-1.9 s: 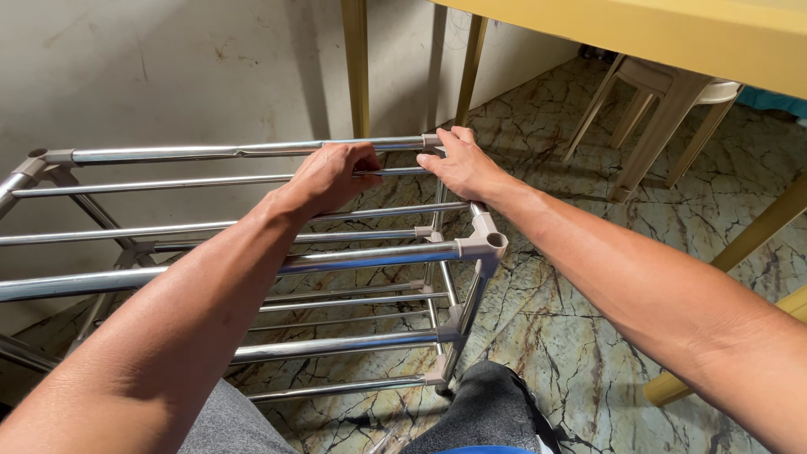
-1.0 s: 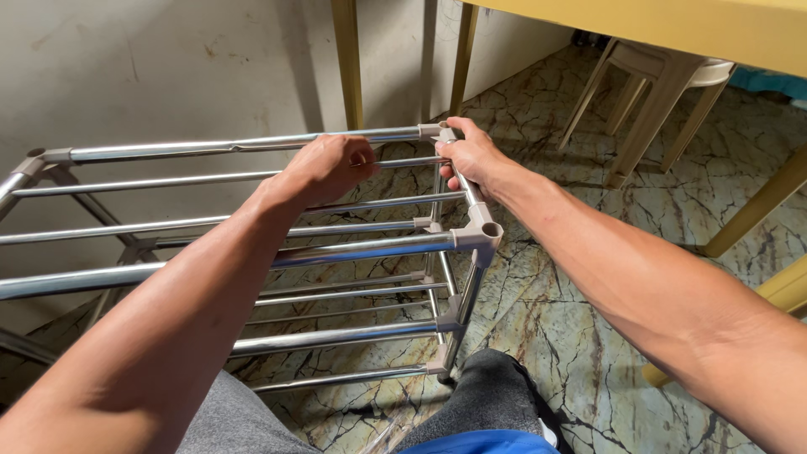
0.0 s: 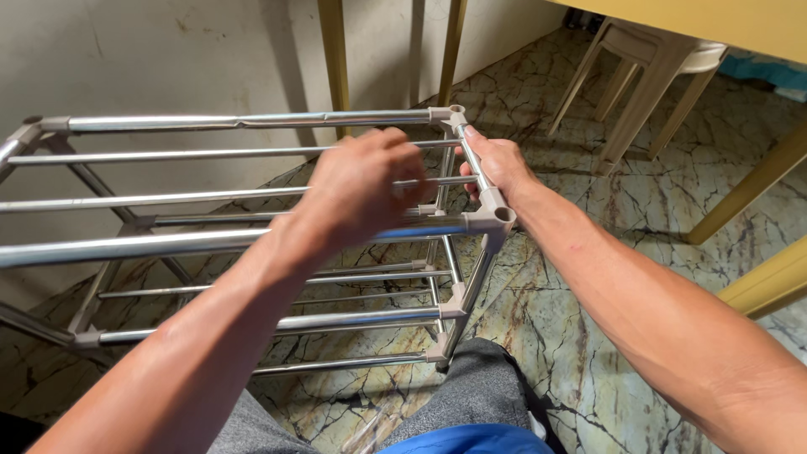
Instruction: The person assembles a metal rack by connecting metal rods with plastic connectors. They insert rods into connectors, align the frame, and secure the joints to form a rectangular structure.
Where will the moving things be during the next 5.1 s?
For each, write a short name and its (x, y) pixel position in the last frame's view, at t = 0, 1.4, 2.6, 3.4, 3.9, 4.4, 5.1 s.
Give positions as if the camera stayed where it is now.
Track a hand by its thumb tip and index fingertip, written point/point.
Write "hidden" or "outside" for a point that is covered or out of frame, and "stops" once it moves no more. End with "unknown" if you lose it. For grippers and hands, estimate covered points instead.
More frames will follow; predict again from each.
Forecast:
three-tier metal rack with plastic connectors: (271, 219) (265, 221) (261, 231) (265, 241) (254, 216) (267, 213) (277, 215)
left hand: (432, 197)/(413, 188) (449, 215)/(420, 213) (252, 228)/(233, 235) (269, 238)/(237, 224) (309, 203)/(267, 201) outside outside
right hand: (470, 128)/(459, 153) (459, 142)/(455, 150) (461, 152)/(467, 162) (475, 141)/(461, 162) (480, 133)/(480, 122) (470, 113)/(468, 101) (487, 100)/(484, 116)

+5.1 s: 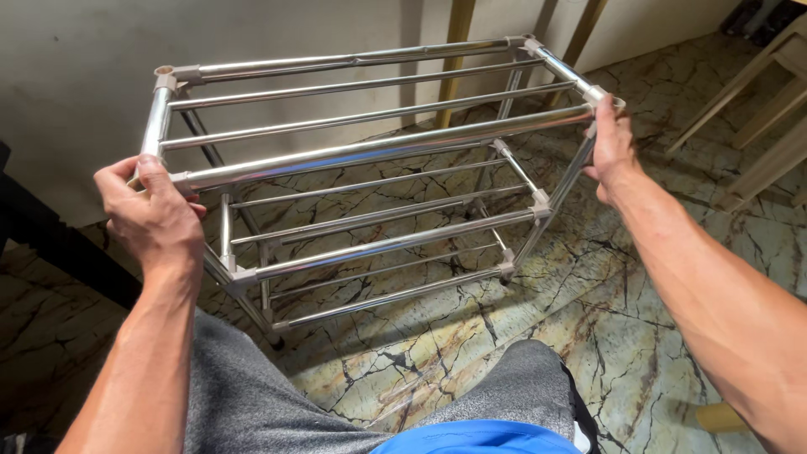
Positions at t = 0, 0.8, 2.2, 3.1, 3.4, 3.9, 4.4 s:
three-tier metal rack with plastic connectors: (372, 170) (391, 178) (386, 181) (405, 189) (407, 195) stops
left hand: (143, 155)/(150, 164) (171, 179)/(192, 190) (149, 170)/(183, 193) (180, 239)/(222, 238) (213, 252)/(253, 271) (225, 251)/(264, 250) (273, 281)/(272, 298)
right hand: (611, 100)/(600, 117) (635, 116)/(613, 142) (598, 168)/(599, 180) (422, 276)/(427, 261) (359, 294)/(372, 259) (249, 235)/(242, 235) (291, 333)/(299, 297)

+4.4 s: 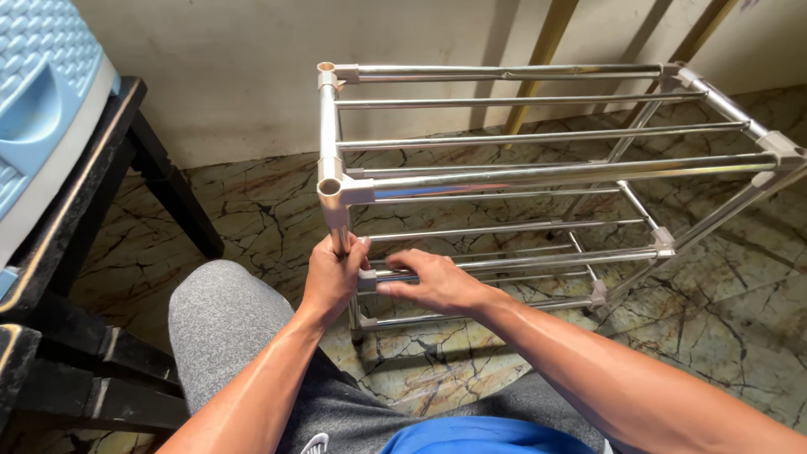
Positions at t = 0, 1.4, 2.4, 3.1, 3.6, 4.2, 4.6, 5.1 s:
three-tier metal rack with plastic connectors: (511, 187) (502, 177) (496, 169) (483, 176) (485, 196) (483, 194) (475, 169) (490, 188)
left hand: (369, 241)/(364, 256) (350, 218)/(352, 236) (359, 284)/(357, 272) (370, 274)/(379, 275) (364, 280)/(366, 281) (365, 299)/(366, 304) (350, 274)/(354, 284) (362, 308)/(360, 299)
right hand: (380, 289)/(387, 261) (491, 269)/(503, 252) (457, 287)/(461, 277) (379, 321)/(372, 312) (368, 321)/(372, 303) (366, 316)/(365, 307) (363, 315)/(365, 301) (373, 322)/(376, 313)

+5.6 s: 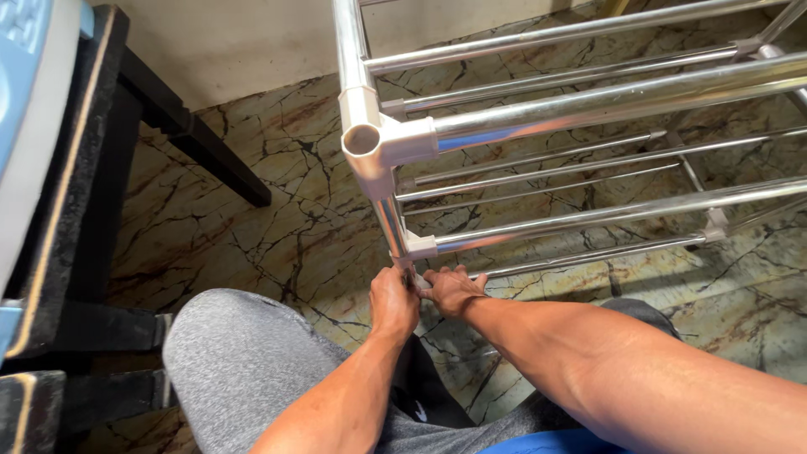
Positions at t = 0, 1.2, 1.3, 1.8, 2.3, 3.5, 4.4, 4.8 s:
three-tier metal rack with plastic connectors: (574, 126) (583, 116) (574, 110) (590, 105) (556, 104) (568, 114) (533, 105) (488, 109)
left hand: (413, 289)/(410, 275) (405, 247)/(388, 246) (409, 248)/(381, 244) (423, 229)/(409, 228) (389, 223)/(352, 219) (383, 201)/(329, 203) (417, 162)/(421, 170) (474, 182)/(448, 182)
right hand: (418, 292)/(424, 278) (666, 220)/(640, 224) (798, 198)/(735, 208) (721, 195)/(697, 200) (696, 194)/(673, 200) (749, 212)/(711, 225) (734, 277)/(754, 252) (717, 304)/(712, 257)

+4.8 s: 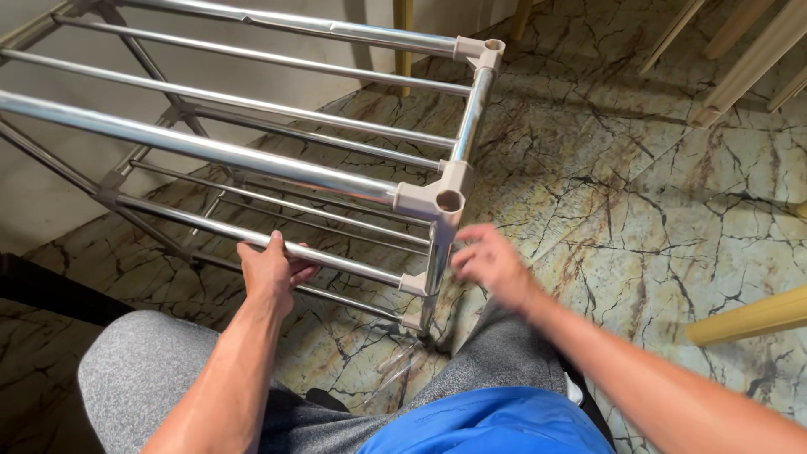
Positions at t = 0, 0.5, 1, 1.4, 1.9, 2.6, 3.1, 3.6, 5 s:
three-tier metal rack with plastic connectors: (271, 170) (301, 173) (356, 184) (354, 186) (358, 173) (341, 171) (343, 171) (332, 169) (324, 139)
left hand: (279, 231)/(264, 237) (295, 235)/(251, 223) (286, 234)/(291, 230) (291, 252)/(306, 252) (329, 261)/(328, 256) (320, 267)/(328, 271) (306, 253)/(306, 251) (366, 264)/(366, 266) (216, 241)/(236, 241)
right hand: (461, 264)/(455, 232) (476, 175)/(477, 175) (476, 230)/(481, 243) (472, 228)/(482, 253) (471, 220)/(478, 245) (462, 215)/(460, 212) (457, 241)/(471, 225) (502, 171)/(505, 173) (517, 162)/(521, 164)

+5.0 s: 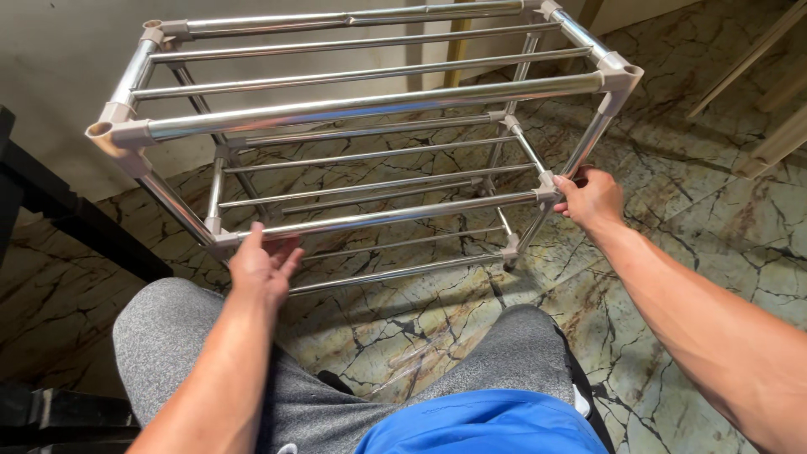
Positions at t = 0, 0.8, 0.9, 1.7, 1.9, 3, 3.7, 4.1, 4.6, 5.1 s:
three-tier metal rack with plastic connectors: (366, 139) (384, 132) stops
left hand: (259, 224)/(276, 227) (260, 277)/(265, 276) (250, 278)/(239, 279) (275, 70)/(253, 67) (318, 50)/(285, 31) outside unknown
right hand: (557, 179)/(561, 181) (511, 211)/(528, 198) (479, 208)/(497, 200) (456, 108)/(449, 112) outside outside unknown

